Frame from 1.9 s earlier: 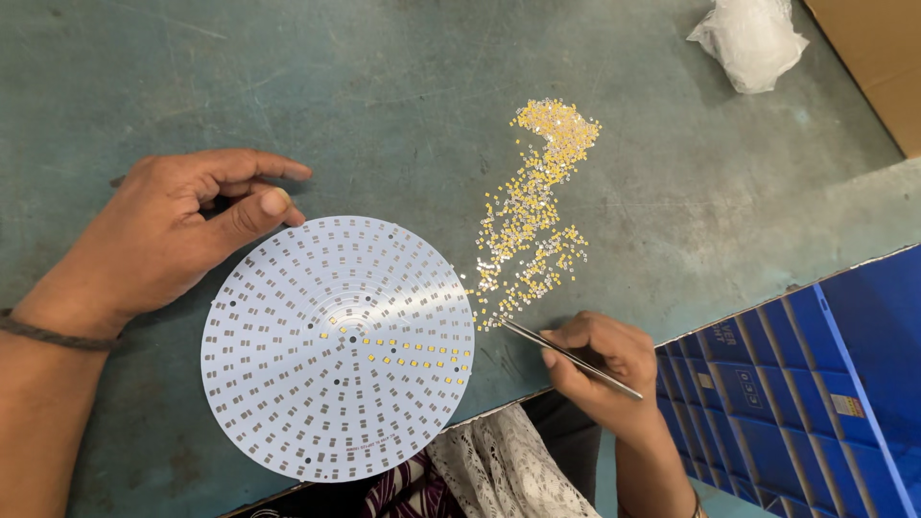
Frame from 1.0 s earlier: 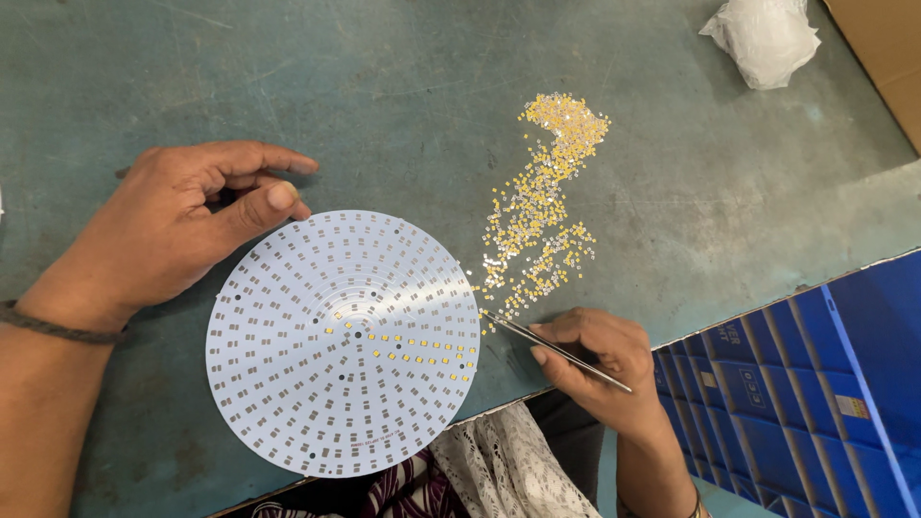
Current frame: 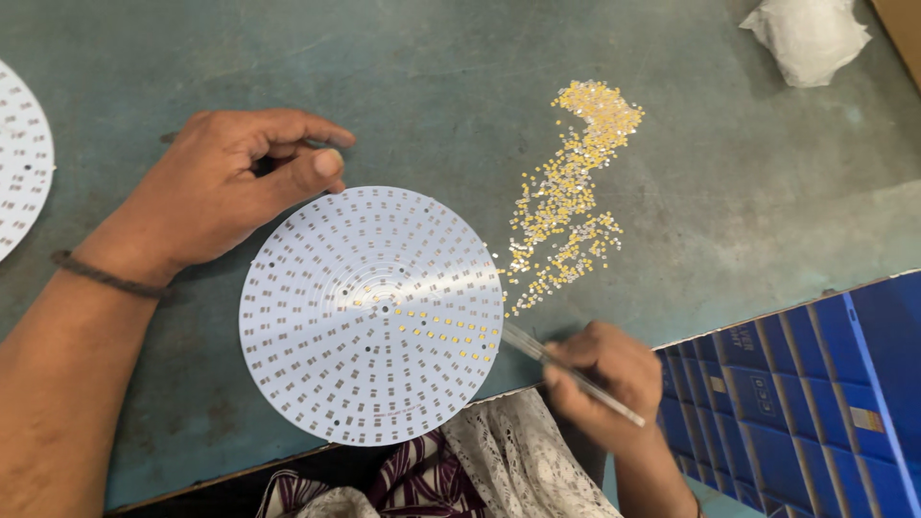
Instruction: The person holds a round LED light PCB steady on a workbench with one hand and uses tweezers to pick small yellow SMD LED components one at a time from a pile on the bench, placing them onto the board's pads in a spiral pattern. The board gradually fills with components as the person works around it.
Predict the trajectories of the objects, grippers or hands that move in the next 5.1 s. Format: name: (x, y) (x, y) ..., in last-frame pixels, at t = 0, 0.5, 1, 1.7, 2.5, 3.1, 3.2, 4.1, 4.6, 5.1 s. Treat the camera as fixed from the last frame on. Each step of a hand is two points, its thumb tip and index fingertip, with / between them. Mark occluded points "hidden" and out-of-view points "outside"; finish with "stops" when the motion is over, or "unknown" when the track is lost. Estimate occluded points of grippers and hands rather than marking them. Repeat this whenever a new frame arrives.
metal tweezers: (573, 374) (573, 363) (561, 418) (578, 355) (546, 411) (532, 404) (570, 364) (506, 404) (490, 412) (559, 336)
right hand: (542, 369)/(561, 364) (548, 354)/(573, 355) (533, 407)/(555, 405) (546, 341)/(569, 337) (517, 396)/(540, 395) (508, 388)/(530, 381) (538, 349)/(550, 342) (483, 389)/(501, 386) (464, 394)/(483, 389) (538, 321)/(554, 315)

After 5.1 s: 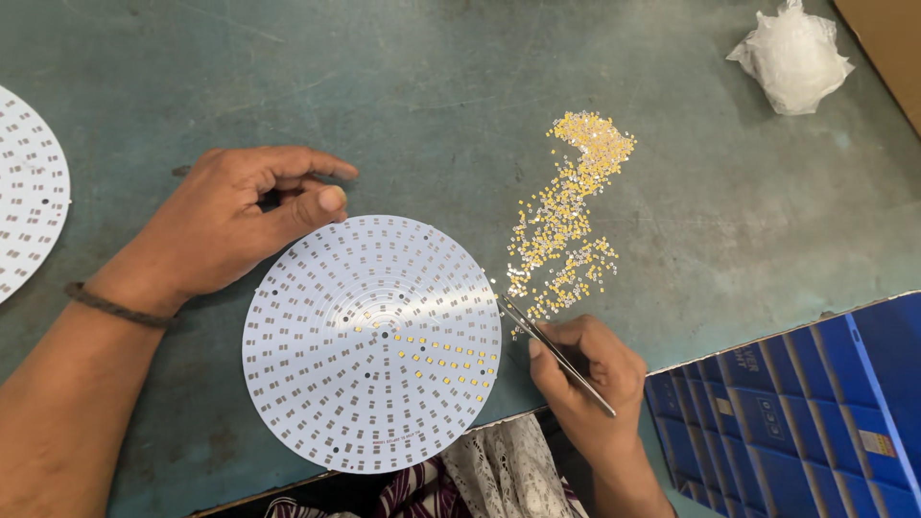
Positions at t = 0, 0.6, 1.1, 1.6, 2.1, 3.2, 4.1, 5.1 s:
metal tweezers: (558, 357) (561, 349) (546, 417) (493, 449) (540, 427) (561, 360) (553, 417) (564, 361)
left hand: (344, 205)/(346, 179) (345, 207)/(348, 180) (352, 200)/(350, 176) (360, 195)/(356, 173) (345, 201)/(348, 173) (340, 206)/(342, 177) (346, 196)/(346, 173) (335, 199)/(339, 174)
right hand: (537, 342)/(553, 335) (540, 335)/(556, 331) (511, 387)/(527, 385) (469, 431)/(483, 424) (504, 396)/(518, 392) (540, 345)/(553, 339) (516, 387)/(533, 387) (547, 342)/(559, 336)

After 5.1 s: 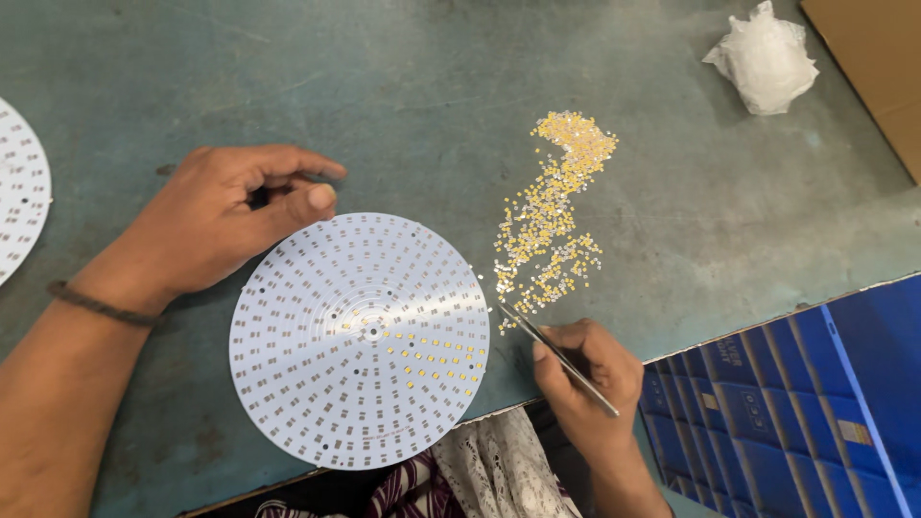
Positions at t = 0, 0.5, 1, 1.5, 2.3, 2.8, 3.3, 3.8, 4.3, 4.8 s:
metal tweezers: (558, 360) (556, 355) (517, 441) (615, 341) (570, 398) (570, 396) (539, 427) (573, 387) (570, 384) (538, 451)
right hand: (541, 342)/(553, 335) (537, 343)/(552, 338) (489, 425)/(509, 418) (592, 319)/(599, 317) (546, 385)/(569, 385) (546, 387)/(571, 387) (510, 419)/(531, 412) (548, 378)/(569, 376) (545, 377)/(570, 375) (511, 435)/(532, 429)

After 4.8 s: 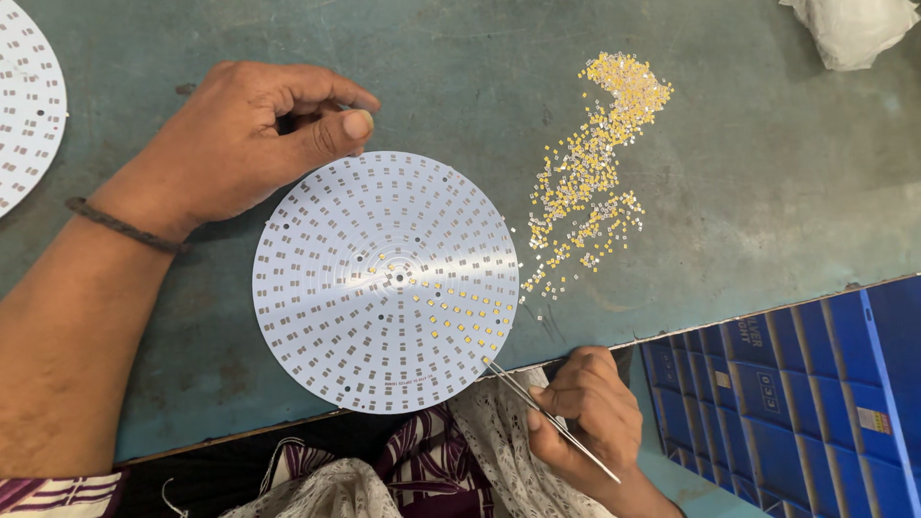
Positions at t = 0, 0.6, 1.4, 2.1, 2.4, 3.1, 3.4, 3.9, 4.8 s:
metal tweezers: (553, 422) (609, 357) (543, 432) (616, 346) (604, 350) (605, 342) (544, 419) (517, 402) (596, 338)
left hand: (368, 135)/(364, 112) (347, 141)/(353, 115) (362, 133)/(361, 111) (353, 138)/(357, 113) (347, 139)/(350, 116) (355, 142)/(357, 114) (371, 130)/(367, 108) (377, 130)/(372, 110) (352, 150)/(355, 118)
right hand: (526, 404)/(548, 400) (585, 336)/(606, 342) (516, 413)/(534, 403) (593, 330)/(608, 331) (584, 335)/(601, 338) (586, 329)/(602, 330) (514, 392)/(530, 388) (490, 384)/(510, 377) (573, 319)/(591, 322)

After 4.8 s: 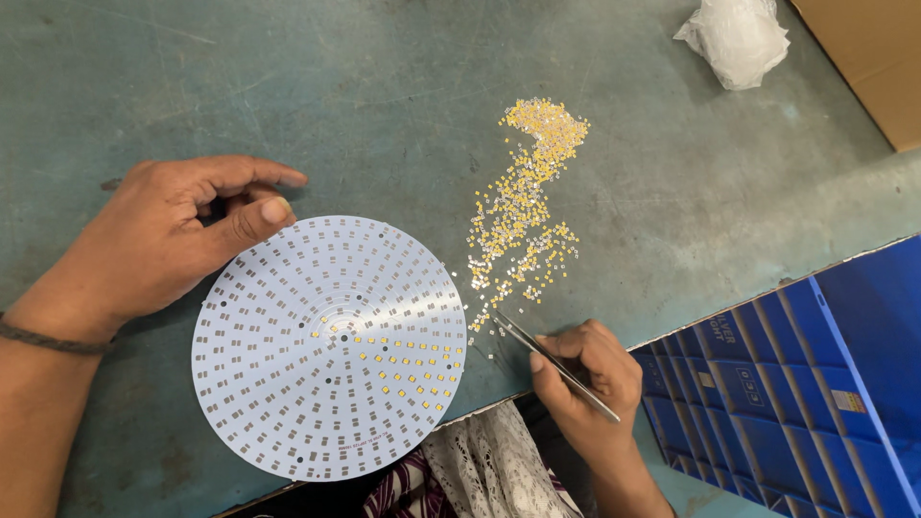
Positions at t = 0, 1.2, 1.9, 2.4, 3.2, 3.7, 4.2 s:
metal tweezers: (557, 367) (470, 465) (552, 373) (556, 368) (494, 458) (498, 456) (555, 369)
left hand: (291, 219)/(294, 186) (311, 195)/(308, 178) (288, 218)/(290, 184) (291, 216)/(293, 184) (319, 182)/(318, 171) (308, 183)/(306, 171) (285, 199)/(290, 178)
right hand: (533, 351)/(550, 352) (442, 449)/(458, 439) (528, 357)/(547, 358) (531, 354)/(549, 353) (471, 439)/(483, 432) (477, 436)/(490, 426) (531, 354)/(551, 355)

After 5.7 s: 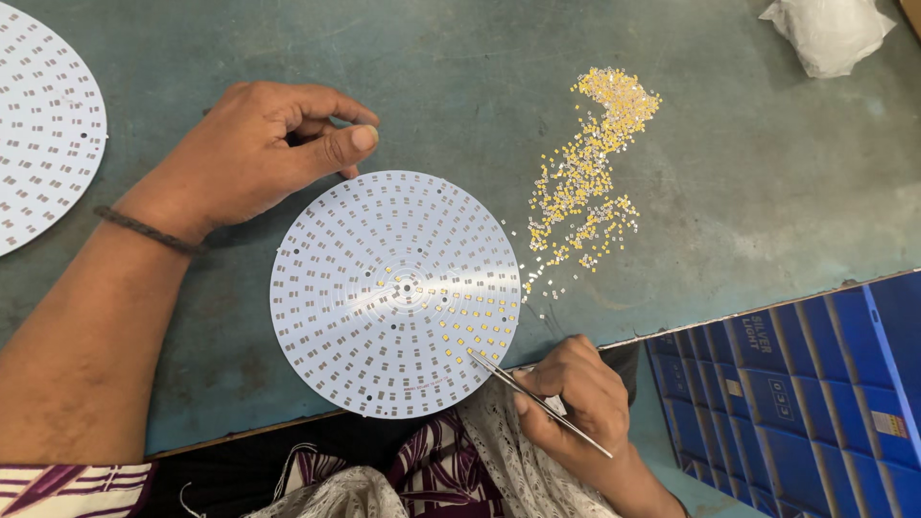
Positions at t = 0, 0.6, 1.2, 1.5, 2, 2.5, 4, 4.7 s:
metal tweezers: (541, 404) (587, 346) (594, 344) (594, 340) (557, 432) (548, 429) (558, 426) (646, 350)
round white LED circuit board: (396, 294) (387, 300) (384, 301) (386, 301) (400, 290) (400, 291) (396, 292) (417, 279)
left hand: (370, 144)/(366, 130) (360, 148)/(359, 132) (359, 153)/(355, 136) (360, 152)/(356, 134) (375, 139)/(370, 126) (376, 142)/(372, 126) (372, 139)/(370, 127) (348, 110)/(339, 142)
right hand: (514, 393)/(532, 385) (565, 333)/(583, 331) (570, 332)/(587, 328) (573, 331)/(590, 327) (530, 412)/(547, 411) (522, 410)/(540, 407) (534, 414)/(551, 409) (657, 343)/(647, 360)

